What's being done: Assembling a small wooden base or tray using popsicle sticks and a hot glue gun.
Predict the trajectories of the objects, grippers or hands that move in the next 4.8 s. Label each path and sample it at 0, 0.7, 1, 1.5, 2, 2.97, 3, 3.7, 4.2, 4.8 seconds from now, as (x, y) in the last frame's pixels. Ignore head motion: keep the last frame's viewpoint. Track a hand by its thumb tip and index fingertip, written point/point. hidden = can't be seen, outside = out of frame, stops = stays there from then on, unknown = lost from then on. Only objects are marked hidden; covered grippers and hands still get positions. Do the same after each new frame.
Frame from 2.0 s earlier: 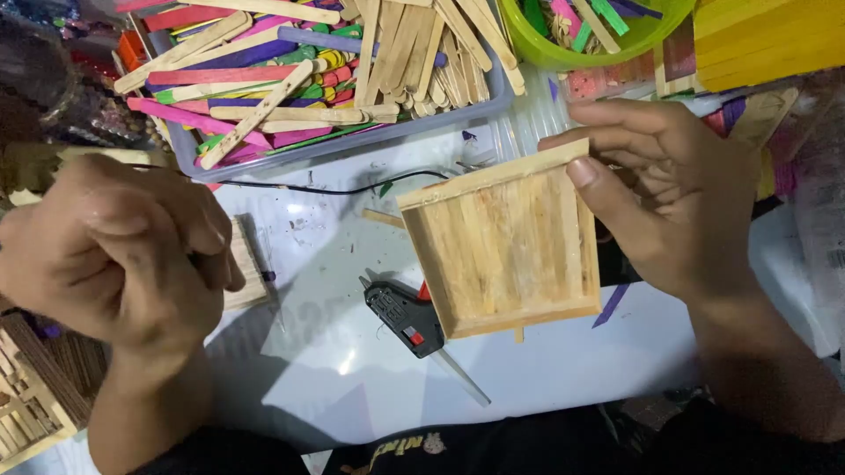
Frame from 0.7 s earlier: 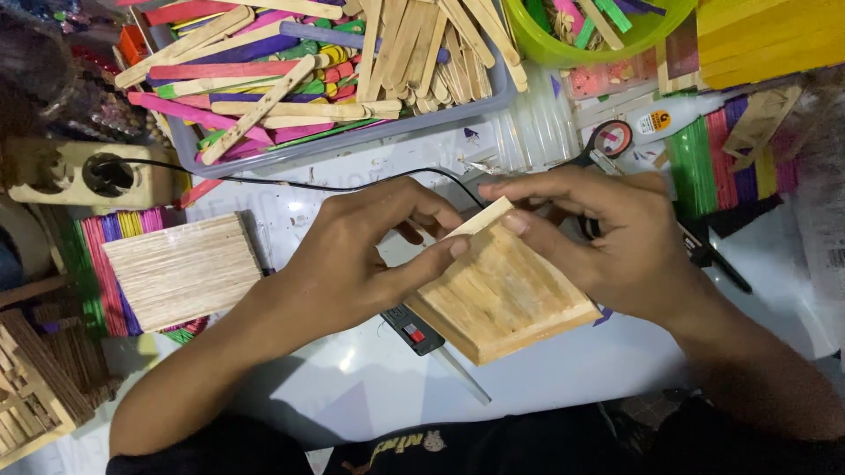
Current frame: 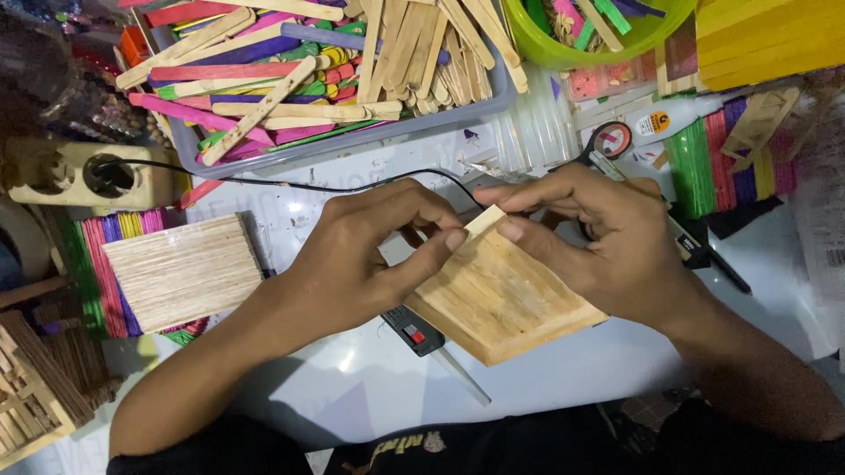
square popsicle-stick tray: (502, 282) (509, 243) (515, 231) (516, 223) (512, 257) (521, 255) (521, 255) (507, 269) (491, 270) (347, 200)
left hand: (458, 239)/(459, 233) (381, 189)/(390, 162) (365, 178)/(342, 176) (347, 182)/(347, 212) (402, 187)/(393, 182) (412, 215)/(396, 194) (421, 222)/(409, 183) (445, 241)/(439, 235) (450, 229)/(440, 222) (297, 161)/(267, 160)
right hand: (503, 232)/(503, 204) (571, 162)/(580, 150) (597, 143)/(611, 136) (606, 137)/(622, 122) (554, 181)/(565, 165) (559, 174)/(565, 159) (559, 174)/(566, 160) (517, 207)/(520, 185) (496, 234)/(490, 192) (457, 319)/(417, 298)

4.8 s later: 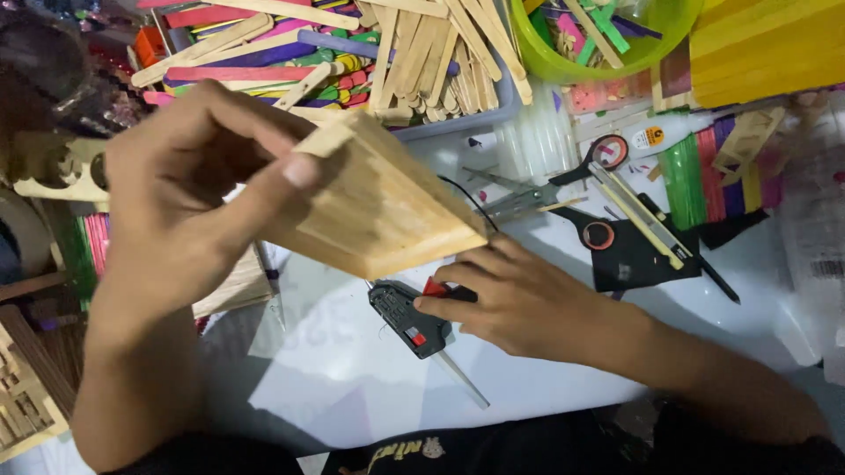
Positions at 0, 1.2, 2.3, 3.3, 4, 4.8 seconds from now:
square popsicle-stick tray: (363, 201) (485, 193) (500, 215) (503, 217) stops
black hot glue gun with red trigger: (409, 317) (556, 235) (564, 208) (558, 195) stops
left hand: (318, 162)/(289, 159) (420, 213)/(429, 145) (434, 218)/(454, 165) (441, 219)/(461, 147) (433, 217)/(461, 143) (434, 218)/(462, 141)
right hand: (459, 324)/(421, 302) (538, 249)/(542, 197) (568, 237)/(568, 177) (583, 243)/(604, 197) (575, 226)/(568, 204) (572, 227)/(561, 198)

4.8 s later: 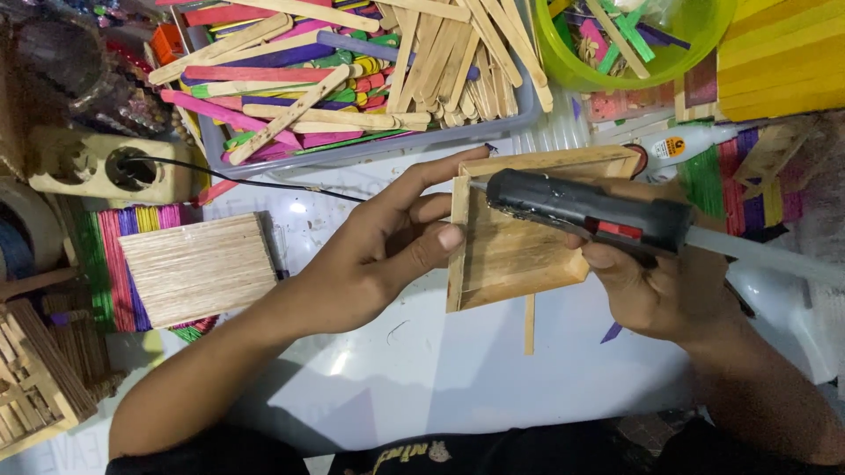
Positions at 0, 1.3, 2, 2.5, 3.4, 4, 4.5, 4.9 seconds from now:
square popsicle-stick tray: (531, 228) (530, 229) (530, 228) (529, 226) (533, 230) (528, 230) (524, 214) (512, 205)
black hot glue gun with red trigger: (586, 211) (589, 208) (583, 209) (582, 207) (588, 203) (581, 206) (581, 222) (541, 292)
left hand: (455, 230)/(484, 150) (454, 228)/(481, 150) (454, 228)/(482, 151) (450, 223)/(483, 167) (455, 225)/(481, 160) (452, 224)/(478, 163) (438, 209)/(462, 153) (423, 191)/(448, 136)
right hand: (592, 240)/(580, 209) (593, 243)/(599, 203) (595, 248)/(602, 195) (588, 238)/(566, 209) (594, 244)/(602, 191) (590, 252)/(602, 200) (602, 255)/(598, 224) (562, 314)/(538, 249)

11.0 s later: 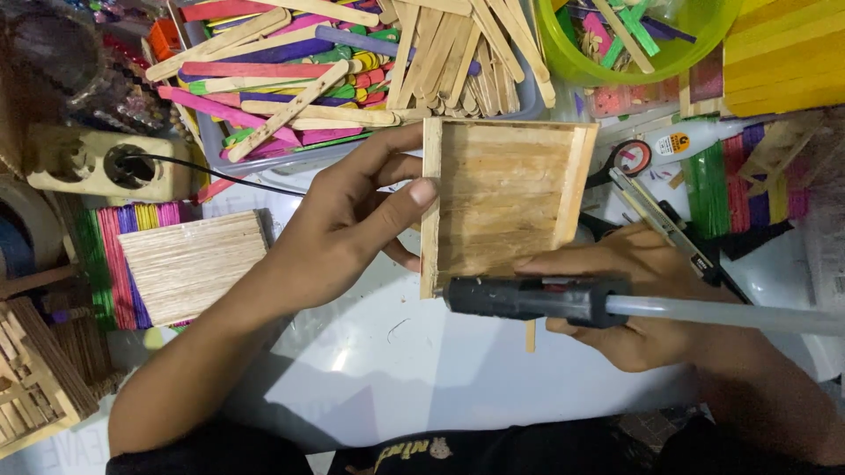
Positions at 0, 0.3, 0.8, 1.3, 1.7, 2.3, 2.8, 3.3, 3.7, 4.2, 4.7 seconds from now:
square popsicle-stick tray: (503, 205) (503, 205) (505, 206) (506, 207) (504, 208) (506, 207) (510, 212) (516, 218) (520, 224) (529, 227) (535, 227)
black hot glue gun with red trigger: (533, 300) (533, 306) (533, 303) (533, 303) (534, 304) (544, 300) (541, 283) (552, 266) (571, 228) (577, 228) (594, 215)
left hand: (426, 191)/(445, 126) (424, 192)/(443, 127) (427, 193)/(445, 129) (427, 193)/(445, 129) (427, 193)/(445, 129) (427, 195)/(444, 128) (431, 198)/(449, 135) (435, 204)/(458, 142) (437, 213)/(465, 155) (445, 250)/(468, 150) (445, 254)/(466, 153)
right hand: (545, 322)/(524, 256) (545, 330)/(524, 261) (546, 328)/(524, 260) (544, 332)/(526, 263) (545, 329)/(527, 261) (545, 327)/(535, 257) (555, 312)/(537, 251) (560, 291)/(564, 233) (582, 262)/(593, 202) (587, 262)/(598, 201) (600, 258)/(628, 203)

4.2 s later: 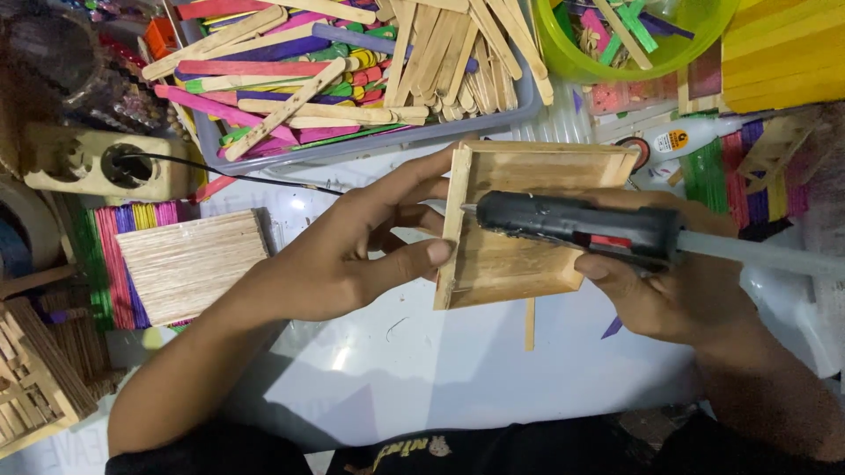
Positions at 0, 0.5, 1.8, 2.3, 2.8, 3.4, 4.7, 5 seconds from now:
black hot glue gun with red trigger: (576, 226) (593, 213) (606, 205) (608, 203) (610, 205) (603, 212) (580, 234) (589, 225)
left hand: (443, 248)/(465, 148) (443, 252)/(464, 150) (450, 264)/(474, 163) (450, 263)/(474, 160) (451, 265)/(472, 165) (448, 265)/(470, 163) (441, 257)/(459, 152) (442, 259)/(461, 156)
right hand: (586, 260)/(597, 198) (599, 256)/(627, 200) (602, 244)/(610, 222) (600, 239)/(619, 214) (605, 241)/(615, 220) (598, 248)/(625, 195) (577, 265)/(588, 206) (586, 260)/(601, 198)

